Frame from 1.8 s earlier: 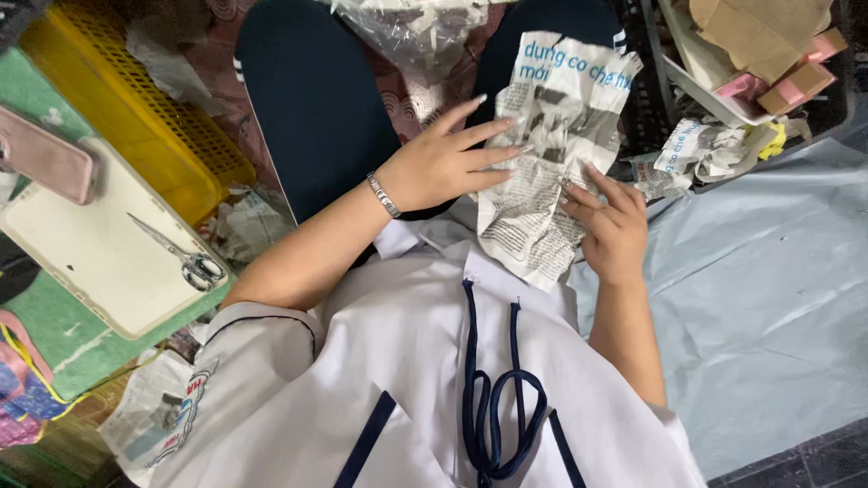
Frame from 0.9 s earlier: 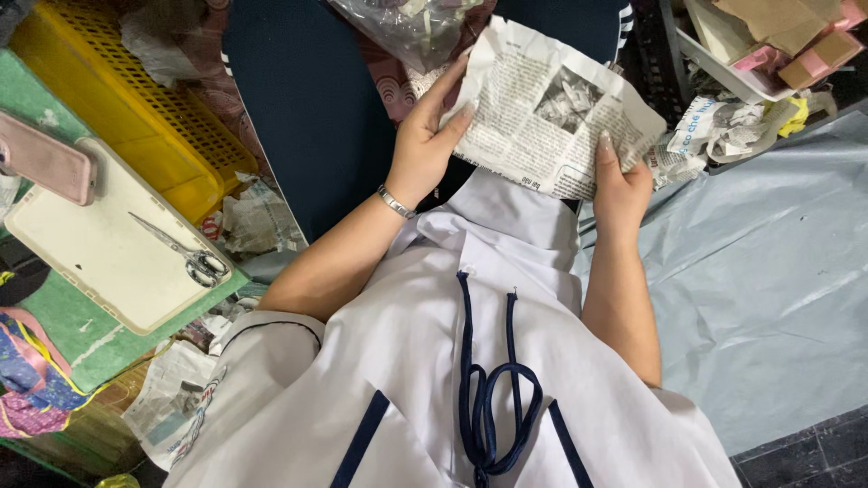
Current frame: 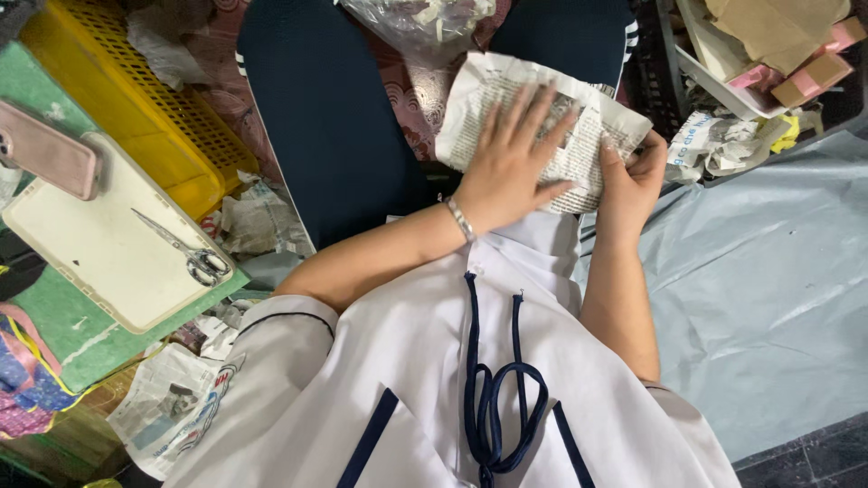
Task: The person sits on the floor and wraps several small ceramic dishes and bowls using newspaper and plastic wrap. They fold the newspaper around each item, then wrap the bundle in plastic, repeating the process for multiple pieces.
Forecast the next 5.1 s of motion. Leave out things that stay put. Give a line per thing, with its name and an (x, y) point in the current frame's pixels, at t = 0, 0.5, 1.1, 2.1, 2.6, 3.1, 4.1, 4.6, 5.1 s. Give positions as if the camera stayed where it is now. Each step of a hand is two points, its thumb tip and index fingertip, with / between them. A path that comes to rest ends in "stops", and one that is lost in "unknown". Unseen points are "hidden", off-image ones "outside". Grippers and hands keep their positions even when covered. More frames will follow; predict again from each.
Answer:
newspaper sheet with blue headline: (542, 129) (548, 144) (561, 162) (566, 152) (564, 143) outside outside outside outside
left hand: (575, 187)/(575, 106) (552, 221)/(582, 135) (513, 191)/(541, 181) (533, 129)/(517, 152) (537, 138)/(510, 74) outside outside outside outside
right hand: (606, 145)/(630, 129) (599, 154)/(628, 100) (639, 214)/(679, 197) (591, 169)/(590, 183) (604, 165)/(622, 148) outside outside outside outside

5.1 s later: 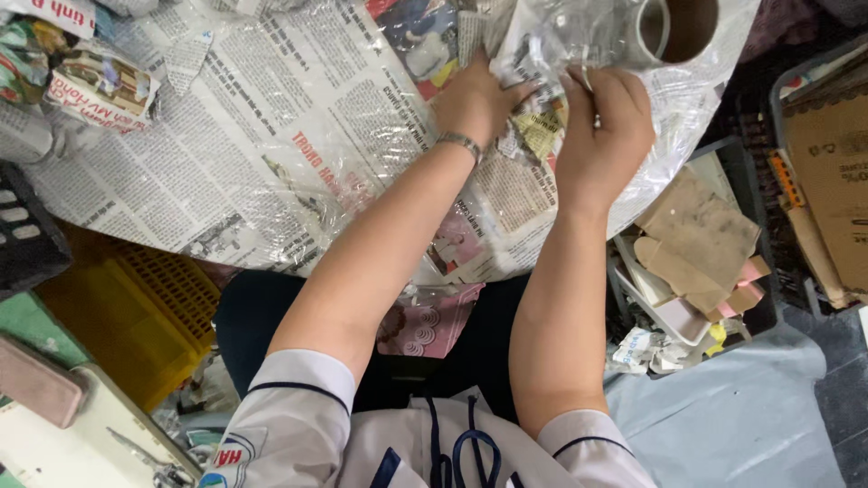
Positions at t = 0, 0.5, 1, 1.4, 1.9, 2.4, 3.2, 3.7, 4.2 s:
clear drinking glass: (599, 34) (551, 52) (572, 39) stops
newspaper sheet with red headline: (102, 89) (102, 89) (102, 89) (102, 89) (103, 78) (396, 140) (417, 126) (485, 136) (379, 137)
left hand: (536, 89)/(488, 72) (380, 163)/(376, 146) (305, 100)/(332, 104) (142, 107)/(174, 87) (41, 148)/(74, 119) (405, 199)/(400, 152) (394, 156)/(393, 152) (310, 124)/(332, 119) (340, 133)/(355, 94)
right hand: (574, 84)/(585, 77) (523, 108)/(560, 43) (423, 163)/(415, 124) (311, 127)/(287, 83) (134, 128)/(114, 18) (401, 194)/(446, 120) (438, 179)/(479, 80) (463, 150)/(518, 189) (373, 201)/(414, 93)

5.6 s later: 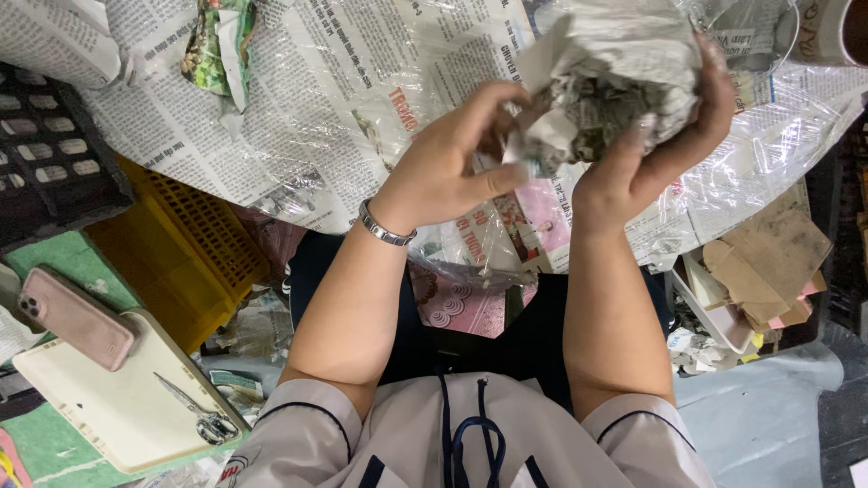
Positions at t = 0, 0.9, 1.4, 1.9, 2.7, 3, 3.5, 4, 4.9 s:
blue and white ceramic cup: hidden hidden hidden hidden (460, 92) (478, 103) (494, 92) (542, 150) (480, 104)
newspaper sheet with red headline: (610, 88) (595, 108) (553, 122) (555, 113) (563, 121) (507, 232) (509, 214) (564, 253) (499, 233)
crumpled newspaper sheet with photo: hidden hidden hidden hidden (464, 79) (492, 100) (513, 113) (554, 120) (532, 69)
left hand: (533, 176)/(526, 118) (520, 133)/(525, 123) (560, 179)/(529, 58) (526, 139)/(489, 47) (450, 101)/(409, 31) (495, 129)/(481, 51) (483, 101)/(480, 47) (525, 191)/(512, 63) (425, 57)/(452, 55)
right hand: (645, 127)/(715, 70) (711, 104)/(700, 49) (641, 123)/(636, 47) (661, 113)/(639, 42) (570, 100)/(613, 66) (489, 174)/(505, 136) (522, 156)/(515, 134) (614, 153)/(629, 120) (473, 154)/(495, 118)

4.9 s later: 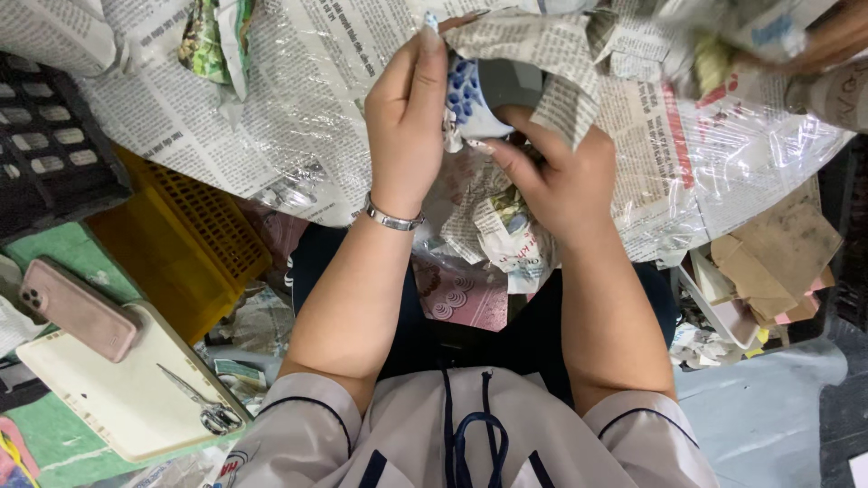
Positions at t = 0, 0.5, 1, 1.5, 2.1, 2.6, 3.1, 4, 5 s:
blue and white ceramic cup: (488, 98) (487, 95) (493, 92) (765, 24) (747, 8) (747, 8) (747, 8) hidden hidden
newspaper sheet with red headline: (505, 230) (505, 222) (529, 233) (637, 166) (584, 202) (581, 209) (574, 254) (605, 457) outside
crumpled newspaper sheet with photo: (542, 61) (540, 58) (522, 37) (456, 47) (474, 43) (508, 61) (531, 121) (552, 430) (563, 377)
left hand: (431, 47)/(459, 45) (429, 47)/(447, 28) (402, 43)/(423, 20) (350, 31)/(386, 16) (382, 36)/(408, 28) (415, 43)/(450, 57) (454, 84)/(493, 74) (518, 445)/(521, 446) (524, 419)/(559, 371)
right hand: (479, 149)/(503, 112) (479, 148)/(503, 113) (518, 147)/(535, 128) (719, 69)/(749, 51) (603, 110)/(633, 54) (550, 140)/(529, 115) (588, 196)/(583, 172) (583, 424)/(587, 412) outside

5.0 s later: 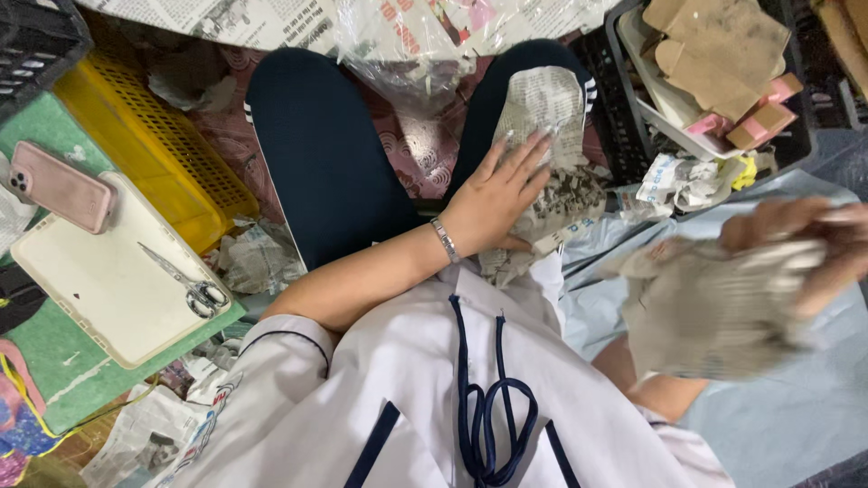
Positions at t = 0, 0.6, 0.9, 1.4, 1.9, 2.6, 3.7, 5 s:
newspaper sheet with red headline: (719, 305) (560, 194) (571, 178) (525, 153) (545, 182) (541, 172) (535, 152) (535, 159)
crumpled newspaper sheet with photo: (549, 169) (541, 104) (541, 104) (541, 104) (541, 104) (504, 252) hidden hidden
left hand: (526, 250)/(545, 167) (500, 238)/(495, 186) (514, 234)/(514, 180) (505, 225)/(537, 199) (498, 193)/(503, 169) (472, 118)/(482, 60) (504, 229)/(554, 148) (476, 185)/(514, 182)
right hand: (774, 238)/(779, 221) (638, 157)/(628, 124) (569, 188)/(585, 159) (599, 155)/(613, 131) (603, 168)/(598, 153) (569, 160)/(585, 125) (577, 116)/(608, 80) (580, 186)/(561, 175)

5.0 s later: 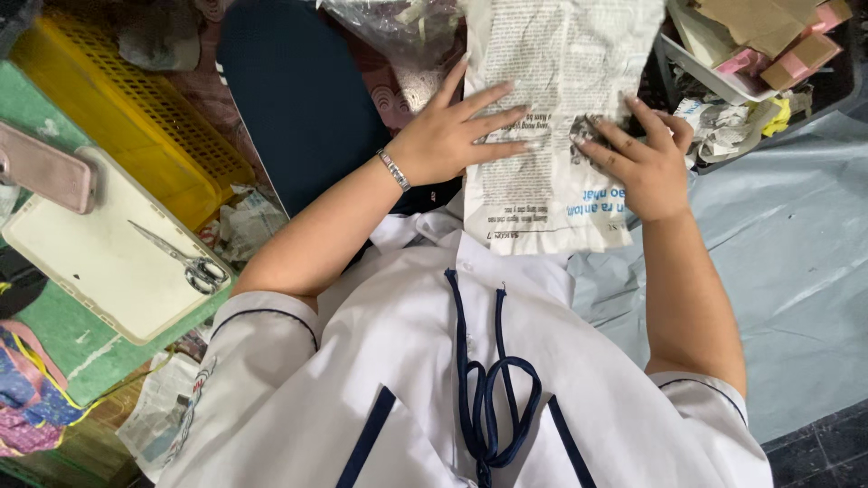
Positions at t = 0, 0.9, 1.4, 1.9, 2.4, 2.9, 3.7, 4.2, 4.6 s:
newspaper sheet with red headline: (556, 122) (556, 117) (565, 112) (565, 122) (567, 123) (559, 121) (555, 99) outside outside
left hand: (488, 153)/(531, 150) (497, 114)/(492, 120) (529, 142)/(571, 128) (555, 186)/(577, 96) (507, 148)/(552, 146) (509, 165)/(527, 146) (517, 112)/(509, 95) outside outside
right hand: (606, 152)/(585, 140) (602, 130)/(602, 122) (599, 124)/(617, 98) (627, 111)/(614, 113) (577, 241)/(581, 206) (589, 170)/(606, 144) (578, 119)/(609, 94) outside outside

